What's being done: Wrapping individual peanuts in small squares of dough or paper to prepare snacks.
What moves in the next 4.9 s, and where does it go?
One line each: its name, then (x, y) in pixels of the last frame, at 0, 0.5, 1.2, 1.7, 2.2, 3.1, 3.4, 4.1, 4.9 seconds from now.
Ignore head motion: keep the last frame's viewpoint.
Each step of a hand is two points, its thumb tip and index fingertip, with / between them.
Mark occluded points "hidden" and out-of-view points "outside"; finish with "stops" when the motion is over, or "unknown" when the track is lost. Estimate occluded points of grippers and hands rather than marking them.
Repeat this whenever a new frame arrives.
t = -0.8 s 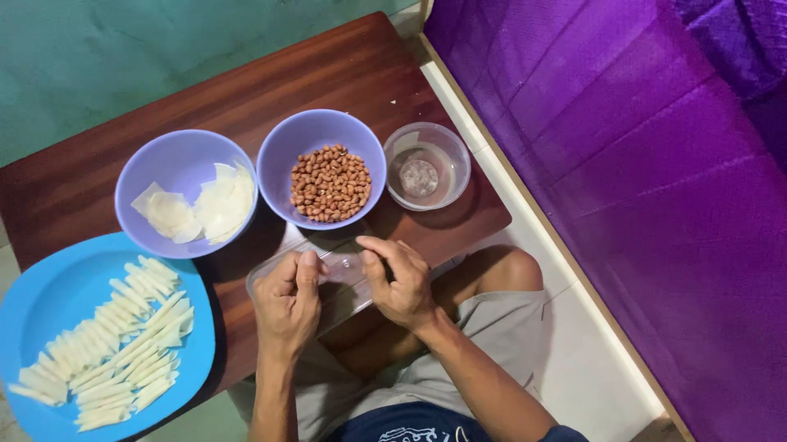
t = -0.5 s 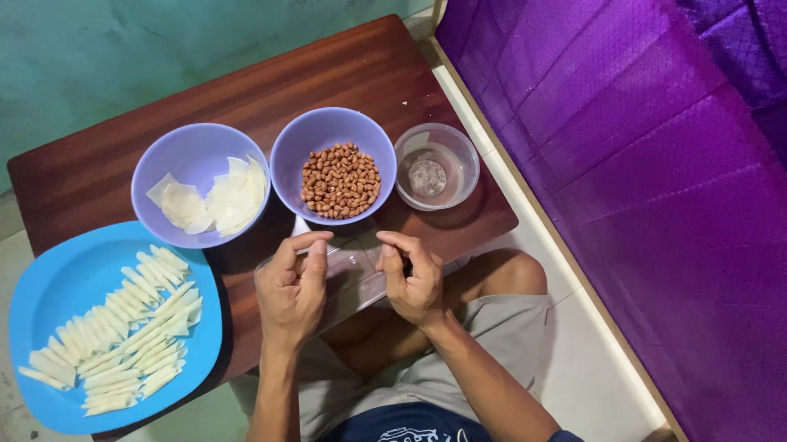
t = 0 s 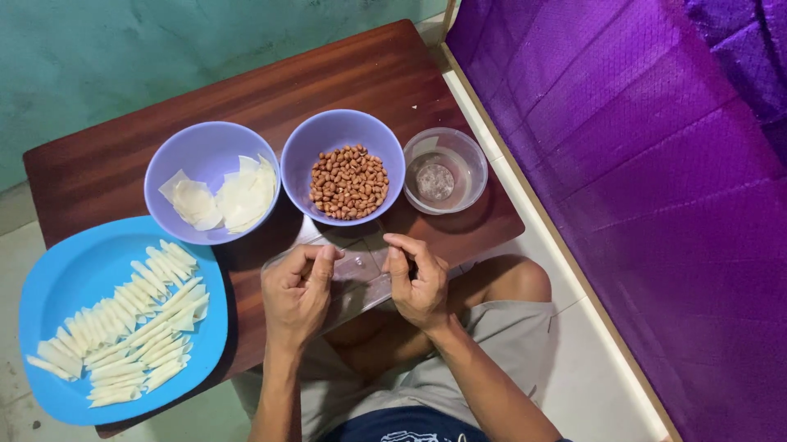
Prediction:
left hand: (330, 246)/(342, 255) (323, 250)/(336, 258) (315, 246)/(324, 237) (308, 254)/(315, 246) (313, 269)/(318, 258) (297, 222)/(291, 197) (299, 222)/(293, 200) (276, 209)/(270, 183) (285, 202)/(288, 167)
right hand: (395, 248)/(385, 237) (393, 249)/(382, 239) (372, 258)/(374, 254) (387, 253)/(374, 245) (373, 272)/(364, 263) (323, 207)/(312, 178) (334, 188)/(322, 175) (339, 187)/(327, 171) (333, 200)/(328, 190)

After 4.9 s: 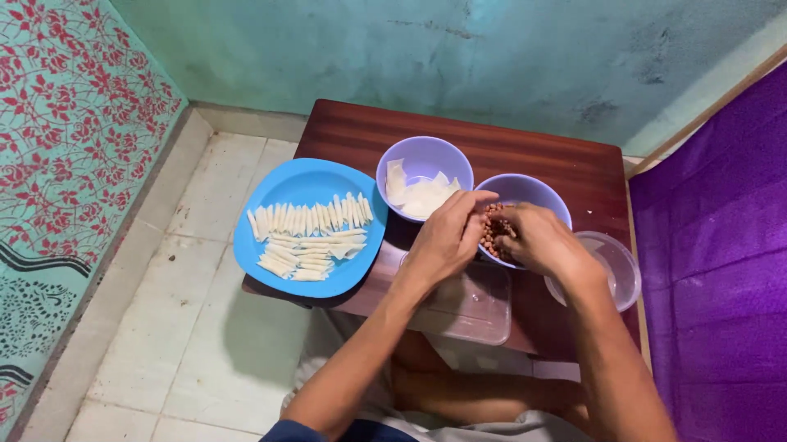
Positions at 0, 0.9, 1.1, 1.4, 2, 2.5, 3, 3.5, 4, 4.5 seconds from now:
left hand: (478, 215)/(498, 194) (489, 210)/(501, 189) (486, 204)/(498, 185) (485, 201)/(499, 180) (497, 206)/(502, 190) (499, 208)/(503, 191) (502, 207)/(504, 191) (486, 218)/(493, 200) (387, 196)/(394, 180) (374, 184)/(379, 170)
right hand: (493, 238)/(492, 229) (504, 238)/(500, 225) (528, 222)/(525, 217) (534, 220)/(520, 213) (504, 228)/(497, 220) (498, 225)/(491, 226) (499, 226)/(494, 225) (508, 231)/(500, 228) (474, 222)/(468, 214) (424, 196)/(421, 194)

